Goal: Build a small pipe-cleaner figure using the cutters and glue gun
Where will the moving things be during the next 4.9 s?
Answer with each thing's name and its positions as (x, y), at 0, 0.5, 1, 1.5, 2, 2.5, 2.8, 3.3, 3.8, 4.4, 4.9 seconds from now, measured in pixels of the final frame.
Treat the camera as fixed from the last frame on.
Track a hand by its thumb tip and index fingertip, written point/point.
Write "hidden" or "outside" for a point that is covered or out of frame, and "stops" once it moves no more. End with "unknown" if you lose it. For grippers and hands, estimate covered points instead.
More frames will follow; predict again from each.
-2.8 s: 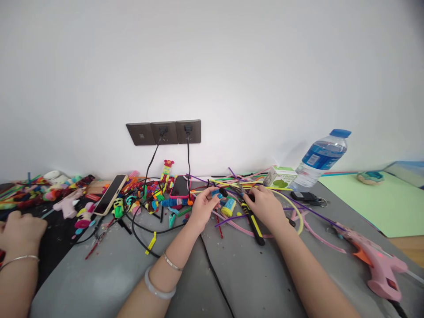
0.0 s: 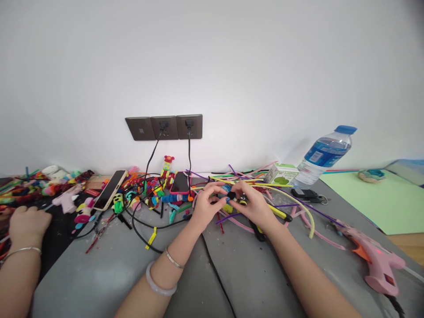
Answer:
left hand: (227, 197)/(227, 195) (227, 198)/(225, 197) (226, 196)/(224, 195) (225, 193)/(223, 192) (226, 193)/(223, 192) (225, 193)/(222, 193) (225, 193)/(223, 193) (223, 190)/(222, 190) (223, 190)/(221, 191) (228, 198)/(225, 187) (228, 198)/(222, 190)
right hand: (232, 199)/(232, 194) (230, 199)/(230, 196) (229, 198)/(230, 192) (229, 198)/(230, 190) (232, 195)/(226, 190) (233, 197)/(225, 189) (233, 197)/(226, 190) (233, 196)/(227, 188) (233, 196)/(226, 188) (232, 196)/(229, 189) (230, 197)/(229, 190)

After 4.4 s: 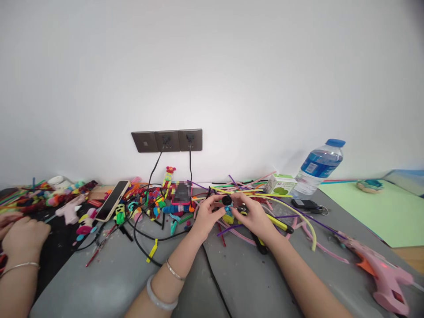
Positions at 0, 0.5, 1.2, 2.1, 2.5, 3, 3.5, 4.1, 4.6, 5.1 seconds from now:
blue pipe-cleaner head with black hat: (227, 203) (226, 203) (216, 197) (219, 198) (224, 200) (228, 202) (231, 203) (239, 198) (228, 205) (226, 202)
yellow and blue pipe-cleaner body: (228, 218) (228, 218) (230, 215) (227, 209) (226, 212) (226, 214) (226, 210) (231, 212) (234, 210) (234, 210)
left hand: (229, 208)/(226, 198) (228, 209)/(223, 200) (218, 196)/(215, 195) (223, 202)/(217, 192) (226, 205)/(224, 197) (228, 209)/(227, 197) (229, 213)/(229, 200) (231, 219)/(234, 204) (226, 210)/(227, 201) (227, 207)/(225, 200)
right hand: (233, 207)/(229, 200) (231, 208)/(229, 201) (230, 219)/(227, 210) (231, 208)/(228, 196) (230, 211)/(226, 199) (229, 211)/(226, 198) (234, 205)/(230, 198) (242, 196)/(237, 188) (234, 206)/(235, 203) (247, 207)/(250, 205)

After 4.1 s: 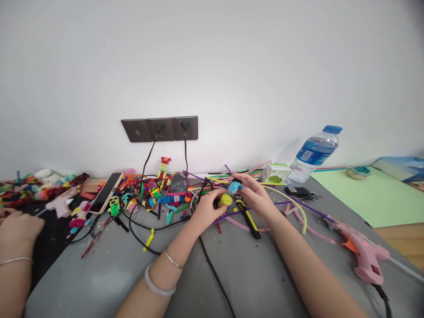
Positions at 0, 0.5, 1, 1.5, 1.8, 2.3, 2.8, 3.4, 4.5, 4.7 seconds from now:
blue pipe-cleaner head with black hat: (235, 186) (223, 194) (221, 191) (221, 191) (219, 194) (216, 187) (218, 192) (213, 188) (213, 192) (213, 192)
black and yellow cutters: (246, 211) (246, 211) (246, 211) (256, 189) (276, 174) (253, 184) (256, 184) (243, 187) (236, 196) (236, 197)
left hand: (226, 207)/(229, 193) (222, 199)/(222, 190) (222, 196)/(220, 189) (223, 197)/(221, 190) (224, 198)/(216, 193) (220, 192)/(218, 186) (223, 197)/(219, 188) (214, 191)/(217, 186) (213, 195)/(216, 192) (213, 195)/(215, 193)
right hand: (238, 185)/(233, 177) (230, 194)/(231, 192) (242, 196)/(245, 193) (247, 188)/(249, 178) (271, 170)/(271, 163) (248, 181)/(248, 170) (245, 186)/(243, 183) (237, 195)/(237, 185) (239, 204)/(233, 193) (238, 205)/(232, 195)

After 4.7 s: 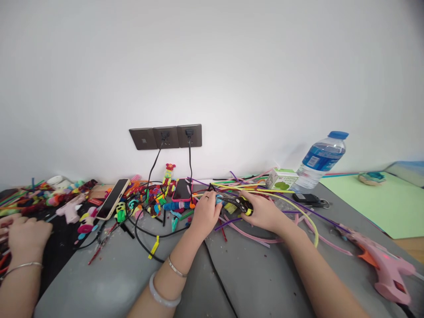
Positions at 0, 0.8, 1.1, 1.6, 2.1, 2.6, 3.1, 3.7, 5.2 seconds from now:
black and yellow cutters: (242, 204) (242, 204) (243, 205) (250, 195) (248, 193) (248, 196) (244, 203) stops
right hand: (245, 212)/(238, 201) (244, 211)/(236, 198) (244, 212)/(237, 199) (246, 203)/(243, 189) (246, 201)/(244, 189) (245, 203)/(241, 191) (244, 210)/(238, 198) (244, 210)/(238, 197) (241, 206)/(238, 196)

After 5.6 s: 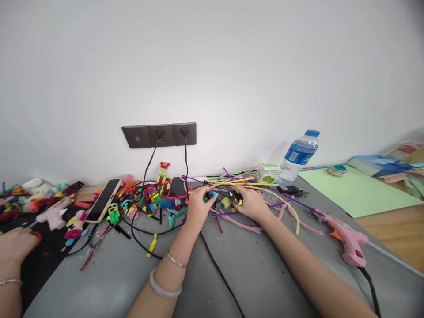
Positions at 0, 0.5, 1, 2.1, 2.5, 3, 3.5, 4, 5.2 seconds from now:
blue pipe-cleaner head with black hat: (211, 195) (210, 194) (213, 190) (214, 198) (217, 198) (220, 199) (220, 199) (219, 197) (215, 195)
left hand: (213, 197)/(214, 191) (213, 194)/(214, 187) (213, 193)/(216, 181) (215, 197)/(220, 197) (215, 196)/(220, 196) (214, 196)/(212, 198) (213, 193)/(217, 189) (216, 203)/(221, 192) (216, 199)/(217, 194)

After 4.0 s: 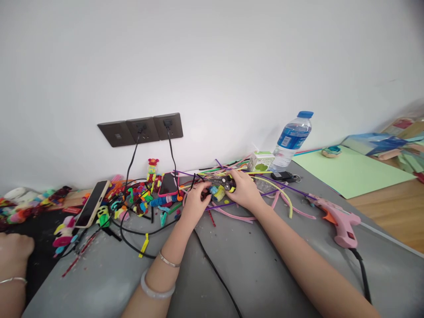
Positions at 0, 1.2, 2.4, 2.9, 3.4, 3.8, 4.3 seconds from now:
blue pipe-cleaner head with black hat: (211, 191) (205, 190) (197, 190) (199, 185) (200, 182) (200, 184) (204, 185)
left hand: (208, 197)/(212, 185) (207, 193)/(208, 188) (201, 191)/(199, 187) (201, 188)/(204, 178) stops

